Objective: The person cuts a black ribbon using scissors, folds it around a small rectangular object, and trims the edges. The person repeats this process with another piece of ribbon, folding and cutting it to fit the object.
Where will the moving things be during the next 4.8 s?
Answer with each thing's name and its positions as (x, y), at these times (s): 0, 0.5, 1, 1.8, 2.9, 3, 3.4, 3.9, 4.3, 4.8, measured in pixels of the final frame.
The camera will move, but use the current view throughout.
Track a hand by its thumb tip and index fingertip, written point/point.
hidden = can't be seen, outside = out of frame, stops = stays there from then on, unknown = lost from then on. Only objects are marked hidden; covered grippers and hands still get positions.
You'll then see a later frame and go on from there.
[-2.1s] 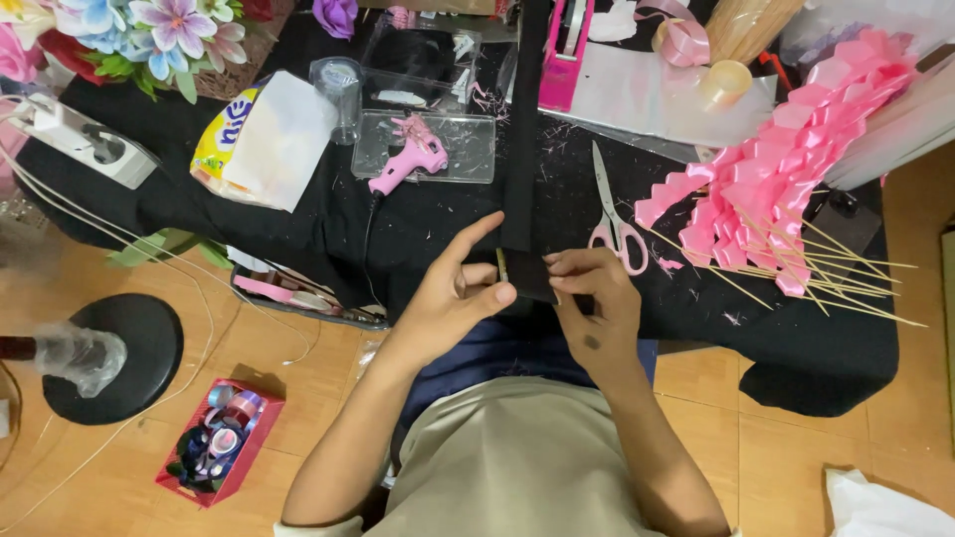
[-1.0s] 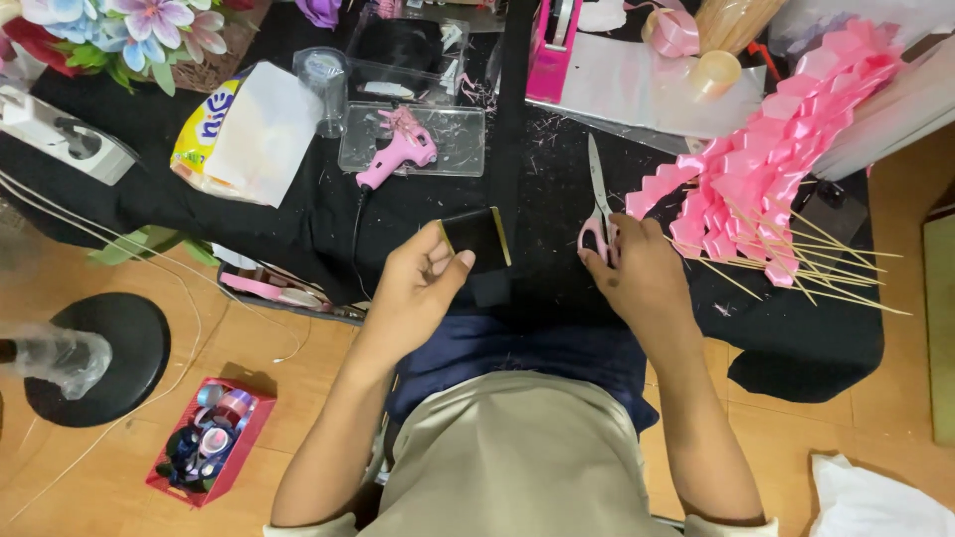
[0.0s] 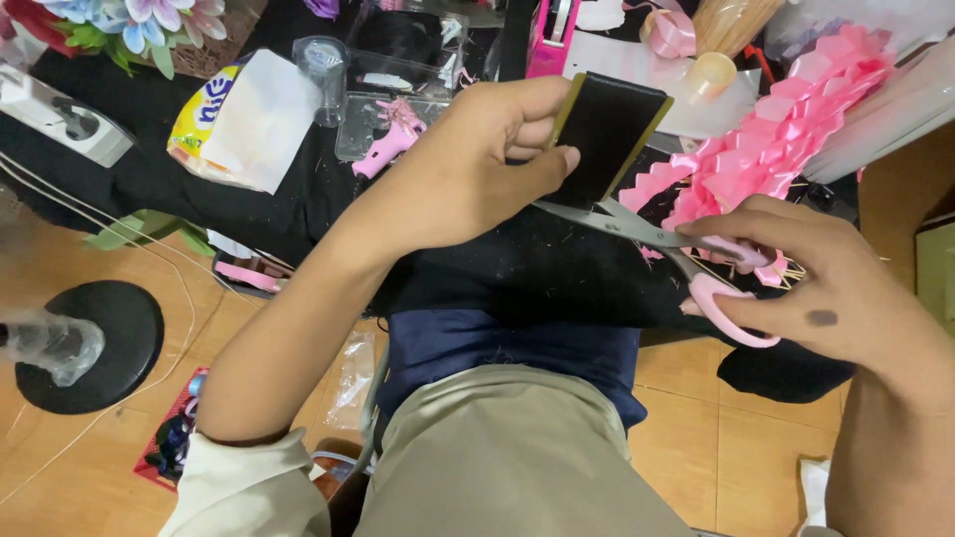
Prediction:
pink-handled scissors: (671, 243) (658, 238) (661, 240) (614, 313) (572, 327) (572, 326) (563, 332) (582, 339) (566, 319) (574, 317)
gold plastic card: (604, 142) (588, 136) (581, 128) (503, 212) (482, 206) (481, 207) (488, 213) (494, 226) (509, 231) (513, 225)
folded black ribbon: (604, 142) (588, 136) (581, 128) (500, 210) (473, 201) (473, 203) (474, 208) (491, 226) (507, 231) (513, 225)
left hand: (578, 151)/(610, 154) (554, 149)/(521, 156) (546, 139)/(554, 150) (499, 223)/(513, 206) (482, 205)/(480, 198) (484, 210)/(480, 201) (493, 211)/(489, 213) (502, 214)/(505, 227) (509, 214)/(512, 225) (483, 202)/(507, 209)
right hand: (702, 299)/(682, 234) (692, 281)/(674, 246) (700, 272)/(675, 243) (642, 395)/(599, 326) (571, 388)/(584, 327) (567, 388)/(584, 326) (566, 390)/(575, 335) (596, 413)/(576, 351) (574, 370)/(553, 332) (572, 364)/(562, 342)

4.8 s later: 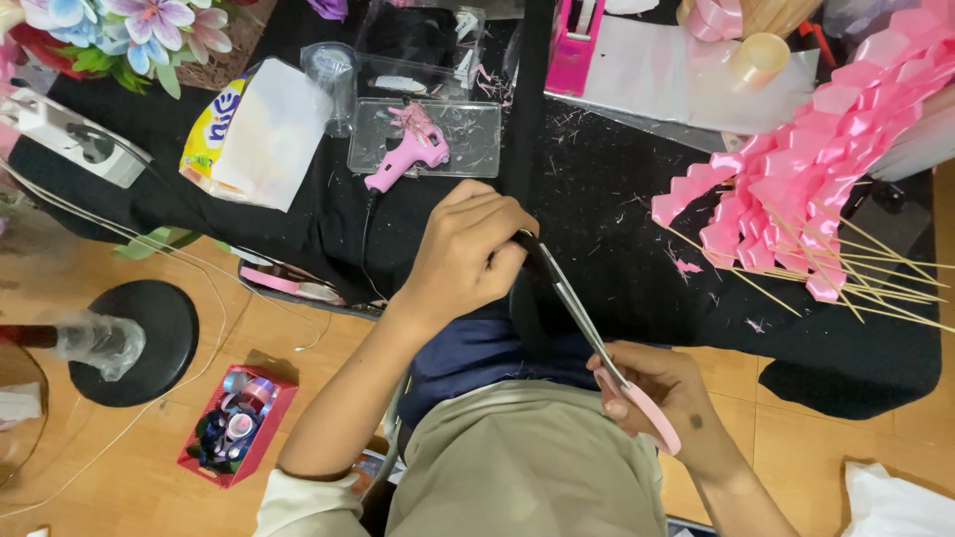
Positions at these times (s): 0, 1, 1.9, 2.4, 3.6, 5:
pink-handled scissors: (603, 352) (639, 353) (639, 355) (635, 347) (650, 306) (641, 198)
gold plastic card: (534, 257) (574, 238) (592, 261) (588, 265) (563, 285) (500, 269)
folded black ribbon: (534, 257) (577, 240) (596, 266) (592, 267) (566, 289) (495, 262)
left hand: (500, 233)/(528, 240) (541, 241)/(545, 256) (563, 250)/(560, 268) (557, 253)/(565, 257) (578, 292)/(608, 260) (486, 263)/(505, 257)
right hand: (601, 403)/(590, 375) (639, 412)/(607, 379) (617, 403)/(604, 377) (616, 397)/(603, 375) (605, 319)/(635, 287) (606, 238)/(627, 200)

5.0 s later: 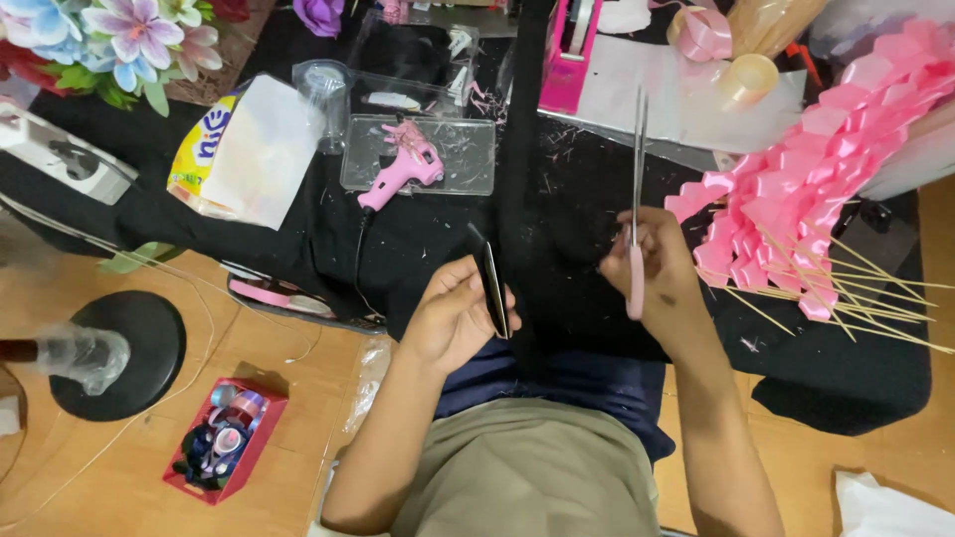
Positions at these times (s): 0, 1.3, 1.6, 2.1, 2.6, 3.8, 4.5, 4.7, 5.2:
pink-handled scissors: (636, 216) (612, 376) (605, 378) (603, 371) (601, 382) stops
gold plastic card: (494, 288) (511, 301) (512, 299) (523, 309) (523, 310) (520, 301) (522, 310) (525, 312) (531, 319)
folded black ribbon: (489, 280) (515, 300) (515, 299) (527, 309) (526, 312) (528, 302) (531, 311) (534, 314) (540, 321)
left hand: (481, 282)/(499, 275) (491, 293)/(504, 303) (495, 291)/(517, 290) (501, 302)/(513, 315) (502, 303)/(515, 305) (504, 292)/(526, 289) (502, 301)/(520, 297) (508, 303)/(527, 304) (513, 312)/(528, 318)
right hand: (601, 257)/(621, 218) (663, 436)/(596, 404) (654, 435)/(586, 410) (639, 421)/(580, 404) (630, 436)/(583, 412) (656, 447)/(587, 407) (643, 443)/(586, 416) (640, 435)/(588, 412) (645, 433)/(588, 411)

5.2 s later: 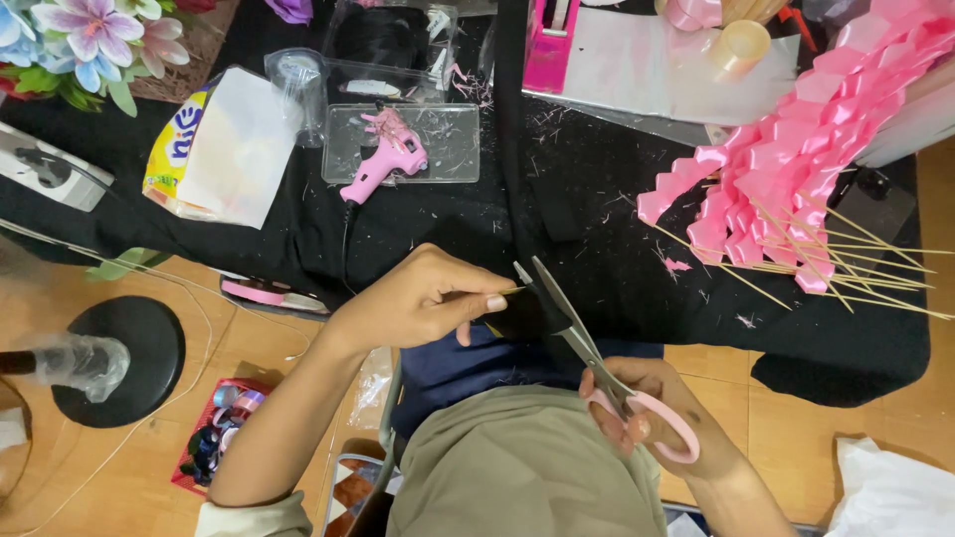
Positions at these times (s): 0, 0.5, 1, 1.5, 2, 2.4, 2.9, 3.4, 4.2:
pink-handled scissors: (600, 370) (591, 367) (582, 362) (576, 363) (627, 251) (613, 235) stops
gold plastic card: (521, 310) (522, 313) (518, 315) (514, 321) (494, 247) (529, 255) (508, 234) (458, 218) (541, 284)
folded black ribbon: (530, 312) (528, 313) (524, 314) (517, 323) (492, 241) (541, 248) (575, 228) (575, 196) (531, 175)
left hand: (501, 305)/(517, 309) (504, 304)/(501, 321) (497, 306)/(518, 308) (495, 311)/(521, 311) (470, 248)/(490, 221) (521, 263)/(528, 233) (488, 254)/(494, 229) (445, 234)/(451, 211) (519, 287)/(539, 276)
right hand: (638, 422)/(582, 401) (623, 421)/(579, 406) (620, 413)/(567, 396) (593, 404)/(566, 400) (635, 281)/(645, 262) (543, 258)/(554, 237) (575, 238)/(589, 254) (579, 209)/(584, 196) (545, 243)/(537, 259)

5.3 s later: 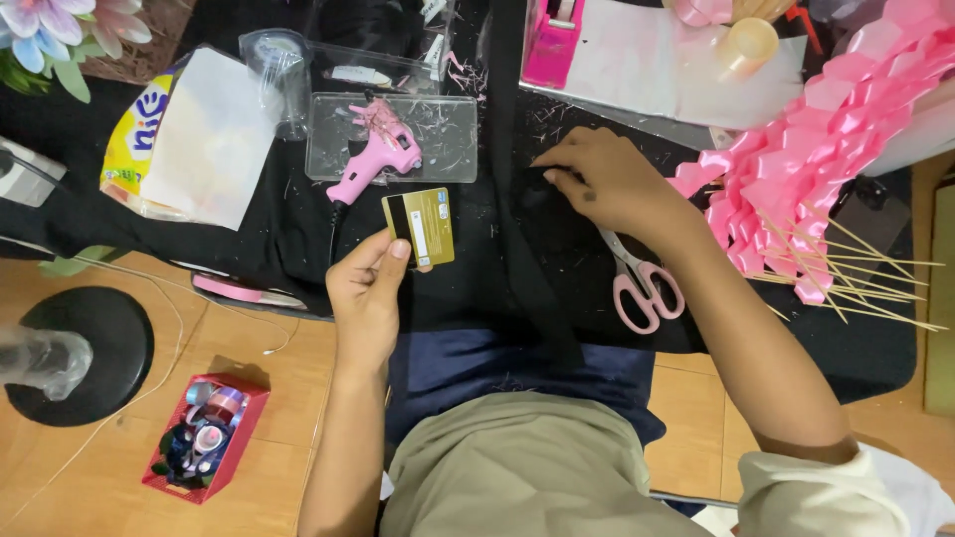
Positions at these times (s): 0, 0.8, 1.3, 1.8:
gold plastic card: (419, 228) (427, 194) stops
folded black ribbon: (540, 185) (540, 185) (555, 178) (584, 198)
left hand: (405, 237)/(418, 217) (426, 199)/(411, 173) (504, 221)/(500, 200) (561, 225)/(581, 201)
right hand: (547, 171)/(537, 164) (535, 211)/(559, 188) (547, 206)/(544, 181) (558, 219)/(554, 143)

